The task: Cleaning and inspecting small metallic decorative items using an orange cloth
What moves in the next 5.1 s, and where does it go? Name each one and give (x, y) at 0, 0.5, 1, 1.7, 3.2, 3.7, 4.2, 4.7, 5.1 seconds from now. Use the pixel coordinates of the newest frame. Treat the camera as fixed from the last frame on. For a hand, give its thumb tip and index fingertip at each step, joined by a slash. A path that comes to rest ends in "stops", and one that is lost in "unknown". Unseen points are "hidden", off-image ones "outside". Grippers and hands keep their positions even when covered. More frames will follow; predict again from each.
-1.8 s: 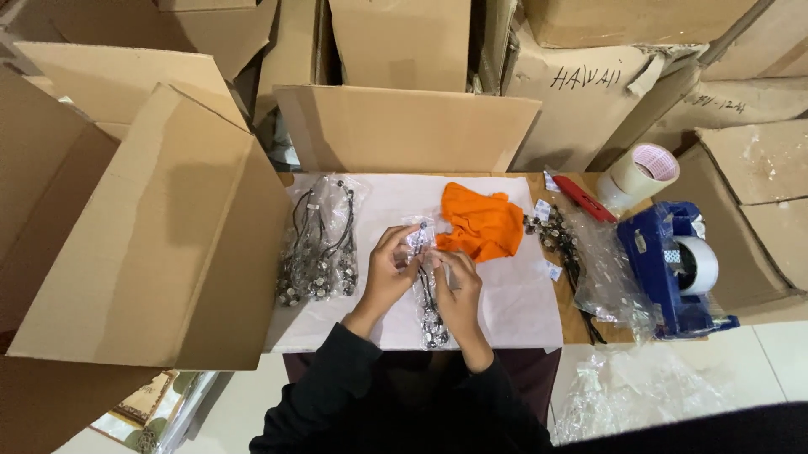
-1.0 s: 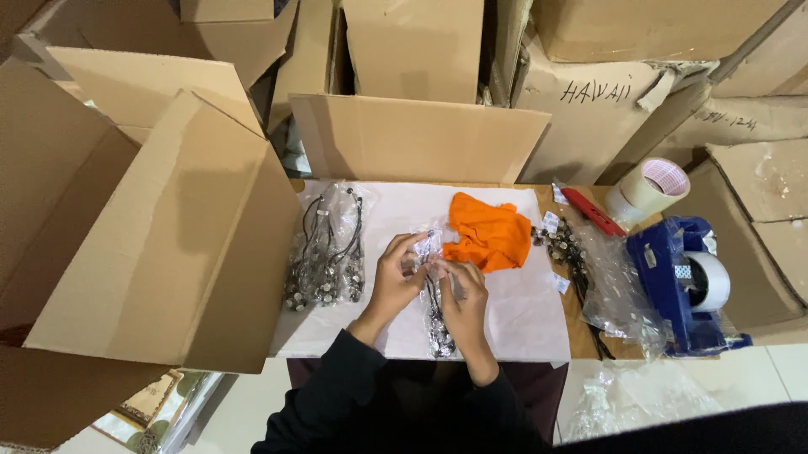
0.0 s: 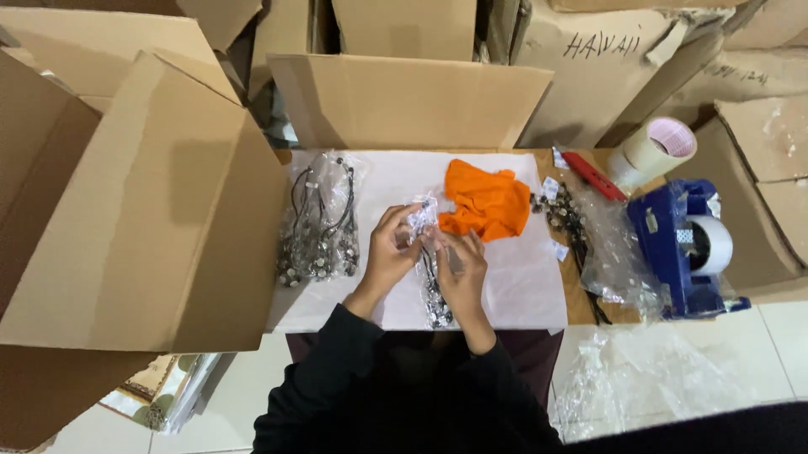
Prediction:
necklace in clear plastic bag: (431, 264) (432, 261) (431, 262) (427, 258) (327, 223) (354, 228) stops
black cord necklace with metal beads: hidden hidden hidden hidden hidden hidden hidden (573, 217) (615, 226)
left hand: (425, 241)/(420, 206) (422, 241)/(420, 204) (416, 241)/(423, 204) (415, 246)/(424, 207) (307, 311)/(285, 293) (333, 303)/(315, 286) (432, 284)/(426, 265) (426, 270)/(422, 258) (422, 273)/(418, 259)
right hand: (434, 245)/(432, 233) (433, 245)/(439, 234) (432, 246)/(441, 243) (430, 242)/(436, 244) (328, 245)/(342, 227) (472, 275)/(491, 245) (573, 249)/(577, 236) (583, 221)/(588, 215) (627, 210)/(627, 209)

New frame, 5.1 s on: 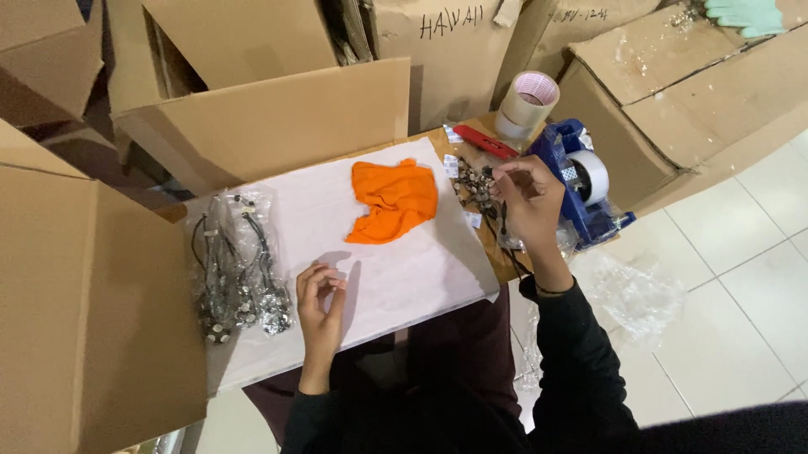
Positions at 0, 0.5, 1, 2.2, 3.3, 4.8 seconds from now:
black cord necklace with metal beads: (492, 187) (370, 272) (359, 291) (339, 255) (342, 218) (339, 202)
left hand: (342, 284)/(335, 273) (374, 283)/(380, 282) (379, 297)/(377, 272) (335, 247)/(343, 243) (339, 202)/(339, 194) (334, 198)/(333, 191)
right hand: (498, 170)/(497, 168) (385, 258)/(386, 249) (362, 289)/(359, 284) (378, 193)/(379, 188) (381, 294)/(378, 276) (345, 192)/(341, 182)

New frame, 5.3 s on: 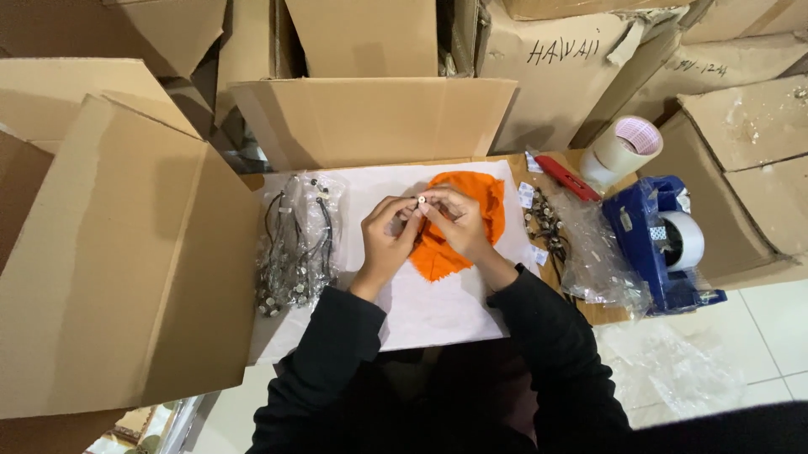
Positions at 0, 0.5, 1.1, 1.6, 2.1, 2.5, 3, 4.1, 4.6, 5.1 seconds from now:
black cord necklace with metal beads: (418, 212) (417, 218) (419, 219) (419, 217) (419, 216) (413, 217) (410, 217) (422, 272) stops
orange cloth: (457, 226) (457, 226) (457, 226) (457, 226) (457, 226) (457, 226) (457, 226) (448, 224) (503, 183) (387, 202)
left hand: (418, 209)/(418, 202) (415, 204)/(419, 201) (413, 204)/(418, 204) (415, 203)/(419, 202) (419, 205)/(418, 201) (408, 200)/(404, 199) (358, 190)/(351, 186) (370, 190)/(366, 183) (399, 196)/(399, 187) (406, 209)/(394, 196)
right hand: (421, 208)/(421, 194) (426, 204)/(422, 195) (427, 207)/(428, 201) (425, 205)/(429, 195) (426, 204)/(427, 194) (431, 196)/(432, 185) (469, 242)/(480, 237) (437, 236)/(444, 188) (521, 184)/(530, 172) (386, 184)/(390, 186)

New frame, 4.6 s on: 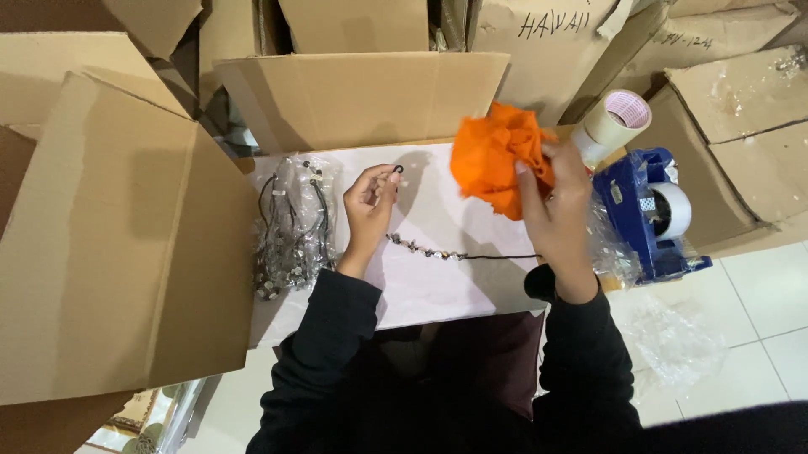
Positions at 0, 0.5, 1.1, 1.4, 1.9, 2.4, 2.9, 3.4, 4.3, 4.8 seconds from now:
black cord necklace with metal beads: (425, 251) (420, 249) (421, 252) (420, 252) (421, 253) (421, 252) (423, 254) (438, 248) (442, 234) (431, 225)
orange cloth: (501, 159) (384, 184) (427, 159) (432, 154) (387, 170) (399, 194) (392, 208) (408, 212) (406, 197) (408, 179)
left hand: (395, 177)/(395, 167) (401, 191)/(388, 179) (400, 189)/(391, 171) (394, 178)/(378, 163) (390, 188)/(381, 159) (394, 180)/(390, 163) (357, 166)/(353, 166) (304, 164)/(301, 166) (287, 165)/(283, 166) (395, 177)/(390, 163)
right hand: (519, 160)/(527, 147) (382, 165)/(386, 167) (438, 135)/(439, 138) (453, 135)/(450, 126) (398, 167)/(388, 166) (401, 168)/(392, 189) (381, 186)/(382, 200) (396, 201)/(385, 204) (392, 185)/(387, 176) (400, 172)/(395, 159)

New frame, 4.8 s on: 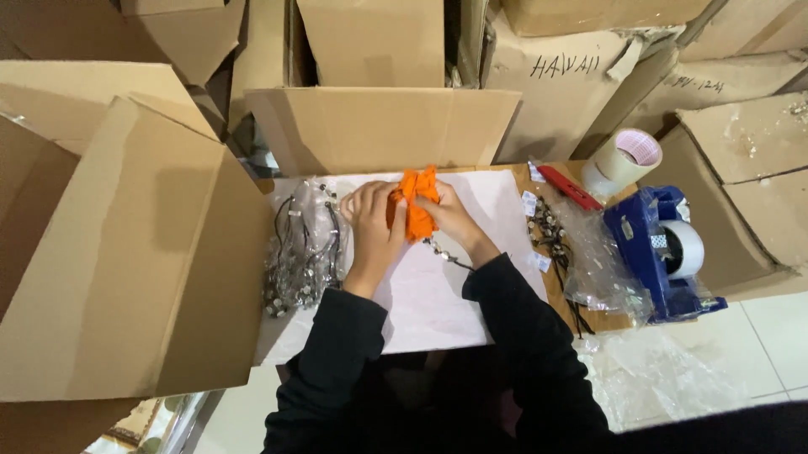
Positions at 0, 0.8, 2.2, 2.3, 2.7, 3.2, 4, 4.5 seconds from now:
black cord necklace with metal beads: (437, 248) (437, 245) (384, 219) (378, 217) (388, 205) (392, 203) (391, 204) (401, 211)
orange cloth: (417, 203) (427, 195) (407, 218) (402, 226) (409, 216) (409, 215) (415, 213) (427, 188)
left hand: (404, 201)/(400, 187) (409, 204)/(407, 209) (384, 195)/(383, 205) (377, 194)/(377, 204) (391, 196)/(381, 195) (388, 193)/(388, 191) (395, 196)/(396, 194) (400, 198)/(400, 193)
right hand: (410, 197)/(406, 184) (426, 177)/(425, 170) (393, 202)/(393, 204) (386, 215)/(386, 213) (398, 200)/(399, 204) (398, 195)/(399, 192) (406, 186)/(406, 197) (453, 180)/(424, 176)

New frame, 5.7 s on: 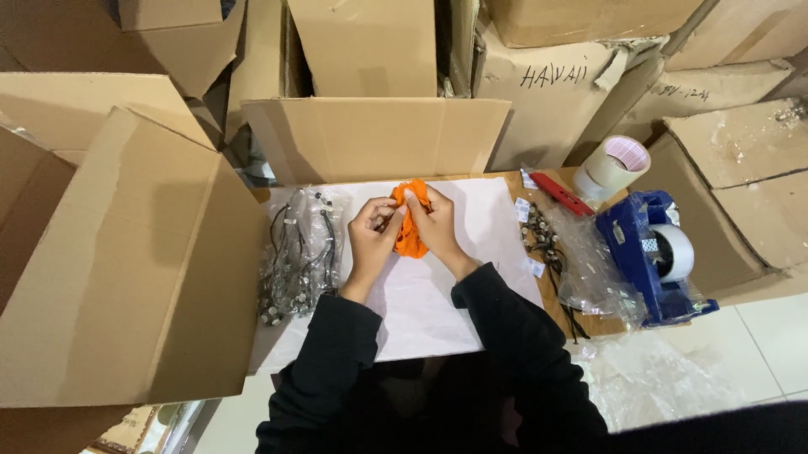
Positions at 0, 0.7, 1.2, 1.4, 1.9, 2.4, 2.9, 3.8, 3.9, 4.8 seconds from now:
black cord necklace with metal beads: (385, 219) (379, 214) (377, 206) (374, 206) (349, 205) (380, 204) (377, 204) (394, 204) stops
orange cloth: (410, 218) (402, 220) (406, 232) (408, 231) (420, 213) (427, 202) (408, 228) (419, 225) stops
left hand: (404, 210)/(397, 204) (392, 201)/(393, 197) (380, 196)/(384, 192) (378, 196)/(381, 190) (351, 192)/(352, 187) (376, 196)/(378, 190) (378, 195)/(381, 193) (396, 200)/(397, 198) (394, 199)/(394, 196) (399, 204)/(392, 195)
right hand: (408, 193)/(406, 203) (409, 203)/(401, 177) (393, 207)/(382, 206) (394, 199)/(390, 211) (429, 174)/(423, 162) (453, 178)/(450, 154) (391, 211)/(384, 189) (415, 182)/(412, 200) (415, 185)/(411, 201) (411, 184)/(400, 196)

